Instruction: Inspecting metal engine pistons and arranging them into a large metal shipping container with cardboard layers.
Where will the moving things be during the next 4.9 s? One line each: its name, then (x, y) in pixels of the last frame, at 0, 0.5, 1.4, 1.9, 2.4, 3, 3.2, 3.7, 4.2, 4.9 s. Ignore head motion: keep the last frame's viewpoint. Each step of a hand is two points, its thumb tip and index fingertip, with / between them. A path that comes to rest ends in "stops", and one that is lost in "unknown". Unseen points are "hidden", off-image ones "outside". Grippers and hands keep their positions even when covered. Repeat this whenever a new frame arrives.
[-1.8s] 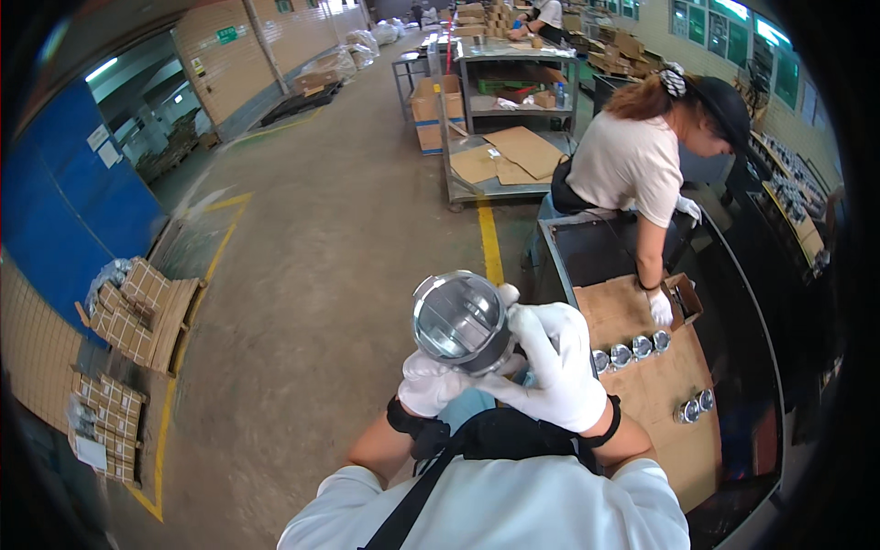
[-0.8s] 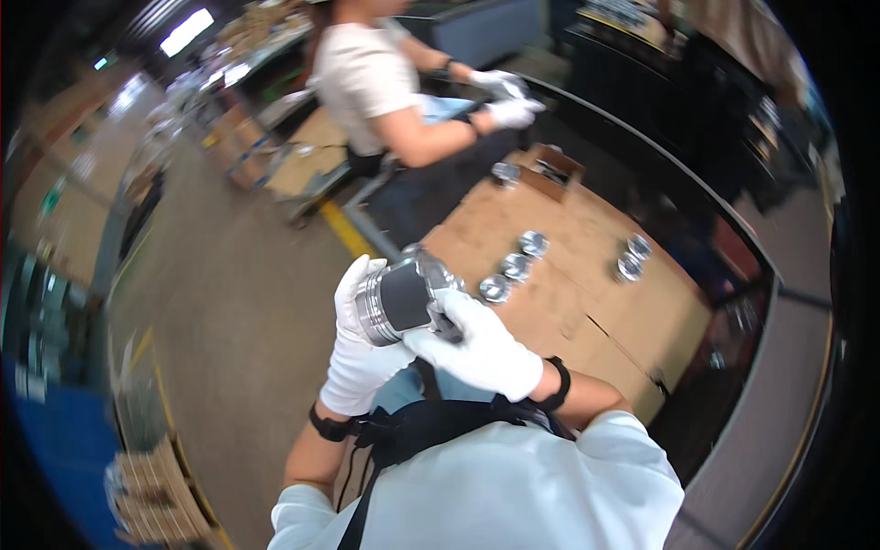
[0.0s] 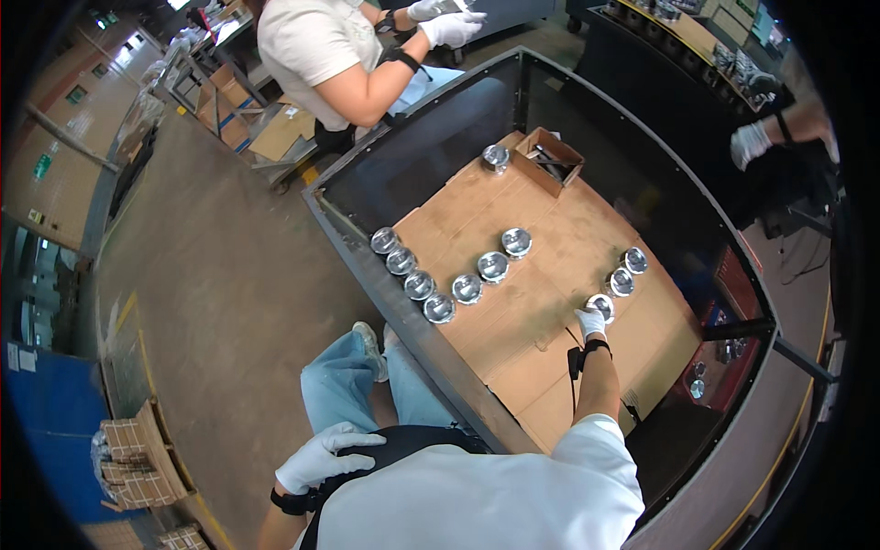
silver piston with dark skirt: (467, 289) (470, 287) (505, 367) (439, 415) (275, 452) (149, 500) (149, 511) (142, 508) (151, 520) (129, 526)
left hand: (373, 469)/(384, 442) (375, 465)/(385, 443) (367, 478)/(377, 459) (362, 493)/(368, 474) (346, 489)/(356, 468) (250, 365)/(323, 381) (229, 361)/(292, 361) (210, 381)/(233, 358) (227, 406)/(214, 370) (276, 445)/(226, 361)
right hand: (575, 310)/(583, 311) (484, 262)/(481, 268) (589, 299)/(572, 299) (547, 322)/(527, 303) (440, 318)/(403, 327) (289, 291)/(274, 313) (272, 333)/(269, 329) (281, 423)/(248, 352) (287, 410)/(251, 375) (291, 424)/(252, 334)

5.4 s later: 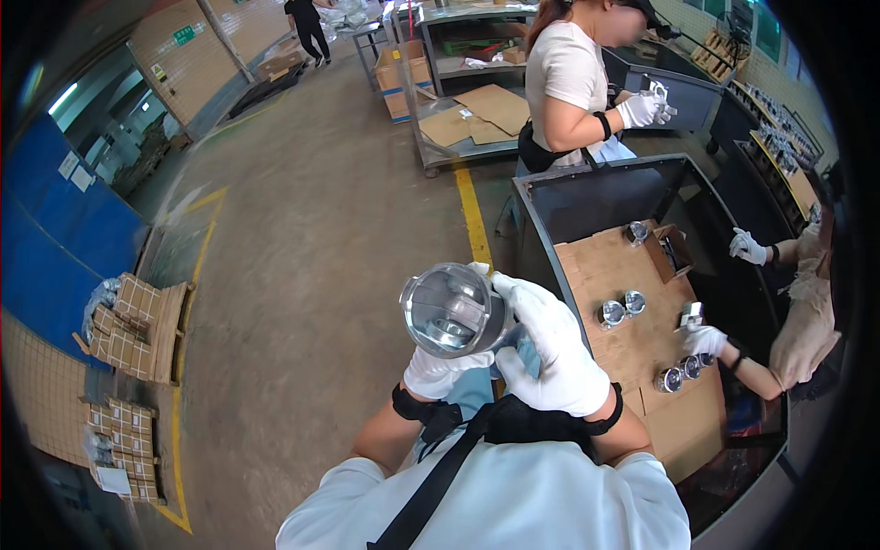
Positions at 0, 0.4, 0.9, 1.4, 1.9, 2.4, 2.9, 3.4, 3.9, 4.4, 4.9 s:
silver piston with dark skirt: (454, 311) (603, 276) (705, 323) (661, 384) stops
silver piston with dark skirt: (612, 313) (612, 313) (612, 313) (612, 313) (608, 307) (622, 319) (602, 319) (602, 345) (610, 278) (489, 294) (466, 289)
left hand: (495, 361)/(471, 269) (527, 345)/(485, 262) (512, 417)/(549, 382) (482, 436)/(504, 408) (495, 435)/(511, 409) (483, 427)/(500, 401) (491, 428)/(511, 400) (468, 411)/(491, 388) (480, 330)/(496, 346) (460, 248)/(516, 256) (420, 249)/(473, 243)
right hand: (513, 353)/(510, 290) (538, 352)/(565, 287) (640, 354)/(638, 349) (633, 390)/(638, 393) (600, 319)/(600, 321) (603, 322)/(602, 316) (606, 322)/(607, 317) (616, 330)/(598, 337) (634, 262)/(619, 263) (517, 281)/(515, 247) (506, 350)/(501, 336)

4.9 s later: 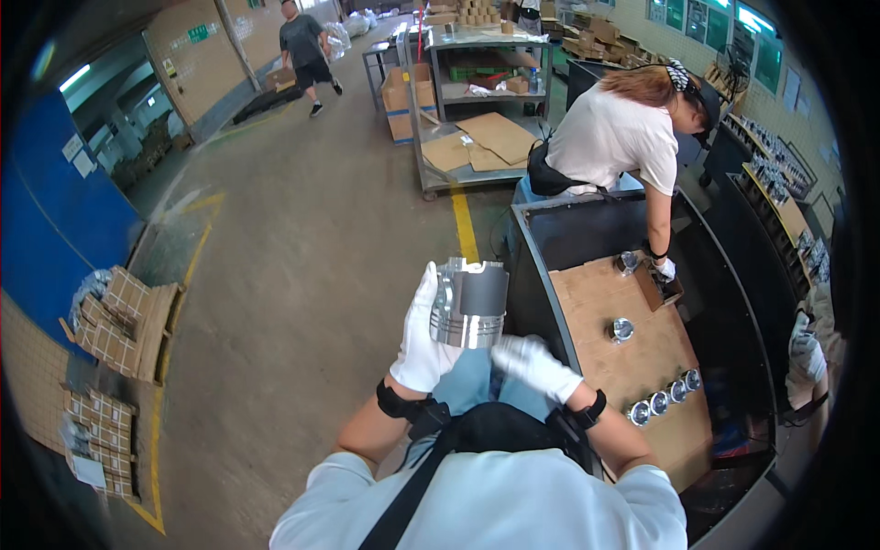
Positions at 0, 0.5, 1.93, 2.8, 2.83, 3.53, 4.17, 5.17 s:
silver piston with dark skirt: (469, 304) (471, 303) (483, 297) (472, 319) (474, 317) (501, 319) hidden (444, 357)
left hand: (423, 267)/(473, 264) (431, 275)/(456, 265) (501, 338)/(457, 266) (489, 359)/(441, 272) (491, 360)/(442, 272) (493, 360)/(520, 320) unknown
right hand: (497, 369)/(492, 356) (517, 398)/(515, 377) (500, 346)/(532, 262) (502, 371)/(527, 296) (505, 369)/(533, 295) (541, 348)/(534, 312) (627, 332)/(631, 325) (649, 318)/(654, 321)

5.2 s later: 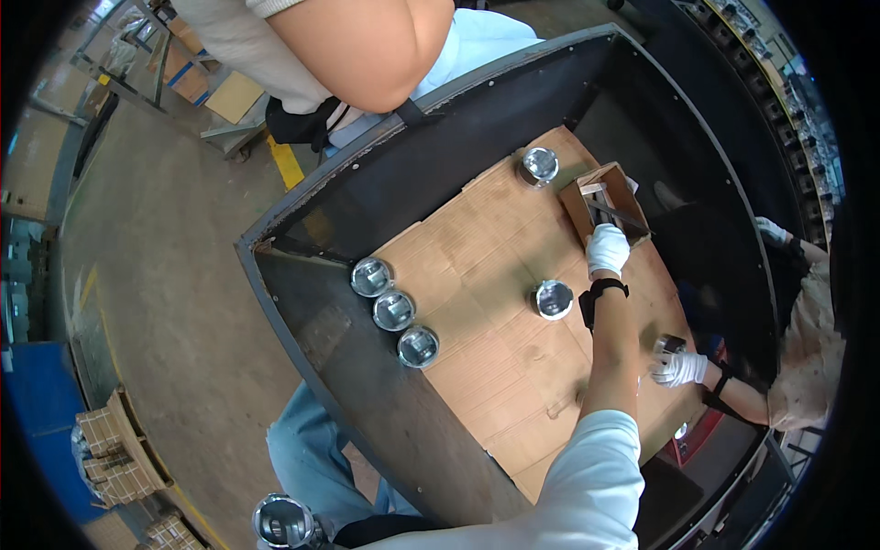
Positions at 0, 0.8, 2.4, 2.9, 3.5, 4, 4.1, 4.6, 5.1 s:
silver piston with dark skirt: (286, 524) (283, 541) outside outside (131, 543) outside outside outside outside
small open cardboard tool box: (605, 208) (512, 399) (522, 413) stops
slim black-handled deburring tool: hidden hidden (576, 392) outside outside hidden hidden hidden outside
left hand: (290, 494)/(342, 461) outside/(330, 549) outside/(289, 538) outside (134, 544)/outside outside outside outside outside
right hand: (596, 233)/(605, 237) (498, 419)/(501, 415) (588, 410)/(579, 405) outside outside unknown

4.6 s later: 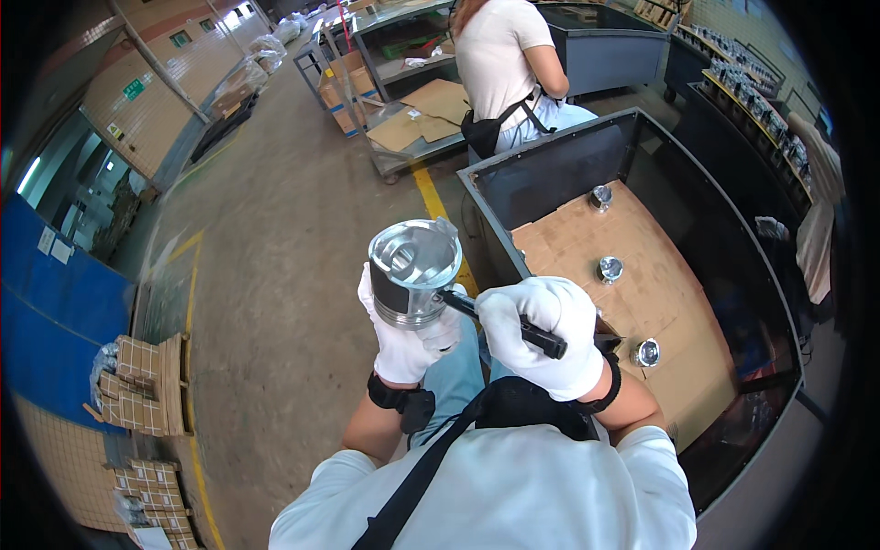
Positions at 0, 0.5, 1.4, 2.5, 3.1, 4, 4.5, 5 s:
silver piston with dark skirt: (414, 272) (388, 255) (461, 295) (739, 501) hidden hidden hidden hidden
silver piston with dark skirt: (512, 261) (512, 261) (512, 261) (512, 261) (512, 261) (512, 261) (539, 268) (578, 238)
slim black-handled deburring tool: (503, 322) (530, 357) (619, 303) hidden hidden hidden hidden hidden
left hand: (357, 267)/(434, 255) (358, 259)/(429, 255) (464, 315)/(471, 268) (532, 408)/(557, 397) (540, 436)/(563, 421) (393, 360)/(393, 386) (425, 373)/(422, 391) (435, 385)/(446, 390)
right hand: (499, 314)/(494, 319) (526, 353)/(524, 348) (606, 300)/(608, 307) (735, 510)/(727, 512) unknown

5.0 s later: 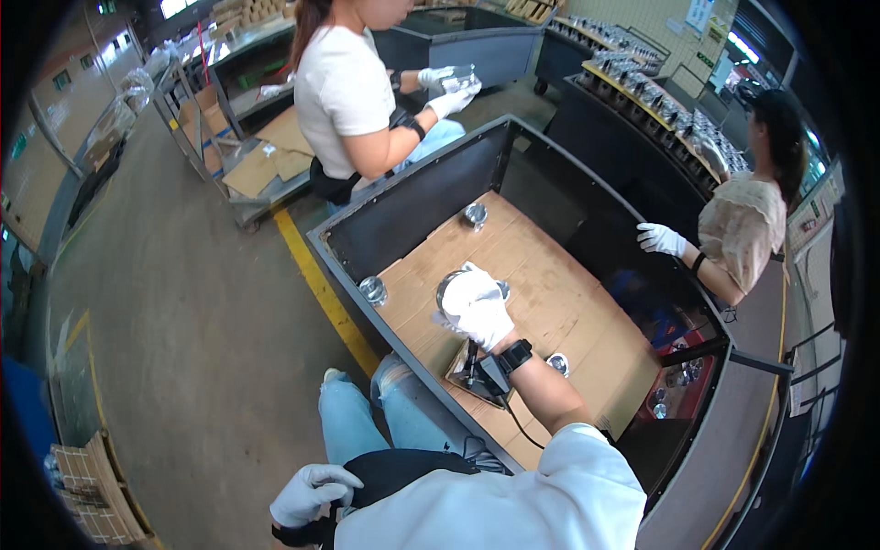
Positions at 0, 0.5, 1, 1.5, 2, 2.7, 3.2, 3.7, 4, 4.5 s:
silver piston with dark skirt: (457, 294) (360, 455) (254, 479) (250, 462) (263, 467) (267, 464) (253, 484) (230, 509) (241, 470) (288, 463)
left hand: (342, 490)/(355, 487) (325, 473)/(414, 425) (264, 508)/(264, 406) (311, 451)/(205, 449) (304, 447)/(229, 462) (329, 476)/(234, 422) (314, 486)/(225, 449) (302, 519)/(262, 433) (299, 489)/(262, 417) (338, 491)/(265, 402)
right hand: (455, 282)/(446, 288) (358, 361)/(346, 361) (313, 479)/(277, 403) (317, 448)/(280, 392) (308, 474)/(281, 421) (321, 455)/(284, 382) (305, 479)/(263, 422) (324, 515)/(263, 477) (341, 485)/(294, 430) (373, 429)/(341, 403)

